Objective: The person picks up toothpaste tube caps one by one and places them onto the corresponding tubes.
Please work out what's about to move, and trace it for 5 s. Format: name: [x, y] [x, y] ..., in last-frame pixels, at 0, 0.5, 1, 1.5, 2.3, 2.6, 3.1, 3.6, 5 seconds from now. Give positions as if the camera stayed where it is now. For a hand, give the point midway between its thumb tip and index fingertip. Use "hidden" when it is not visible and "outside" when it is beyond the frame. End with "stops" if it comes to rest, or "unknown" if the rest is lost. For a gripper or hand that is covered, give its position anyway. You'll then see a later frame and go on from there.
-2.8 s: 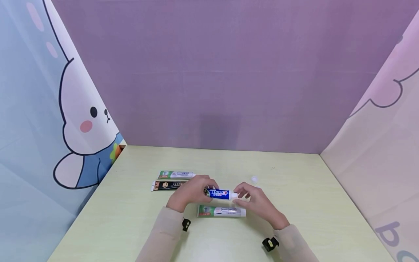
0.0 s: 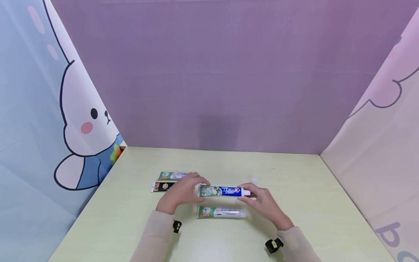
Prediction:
blue toothpaste tube: [223, 191] [222, 193] [222, 194] [222, 197] [222, 199] stops
small white cap: [247, 193] [247, 195] [247, 195] [246, 199] stops
left hand: [206, 194] [204, 195] [205, 196] [206, 199] [205, 199] [204, 201] [201, 196] [191, 187] [180, 187]
right hand: [237, 195] [237, 197] [238, 197] [237, 200] [237, 200] [237, 202] [239, 200] [243, 197] [249, 197]

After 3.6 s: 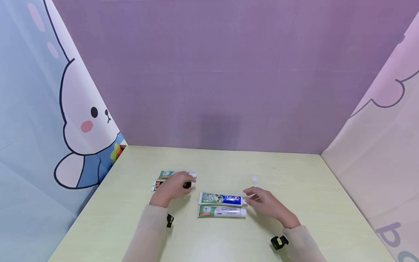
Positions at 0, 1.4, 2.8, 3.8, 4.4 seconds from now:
black toothpaste tube: [173, 186] [176, 186] [184, 184] [191, 186] [191, 186]
left hand: [191, 186] [181, 187] [192, 186] [199, 187] [199, 188]
right hand: [244, 197] [249, 196] [254, 192] stops

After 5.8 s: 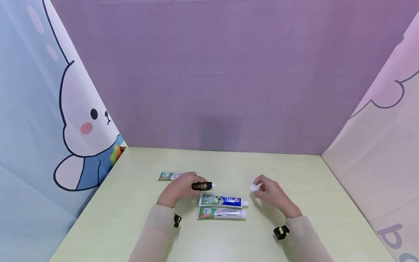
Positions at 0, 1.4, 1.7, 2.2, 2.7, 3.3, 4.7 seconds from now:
black toothpaste tube: [194, 186] [202, 186] [204, 186] [208, 186] stops
wider white cap: [255, 188] [242, 187] [240, 186] [234, 187] stops
left hand: [203, 188] [211, 189] [213, 188] [216, 188] stops
right hand: [253, 189] [241, 189] [238, 188] [233, 189] [231, 189] [230, 188] [230, 184]

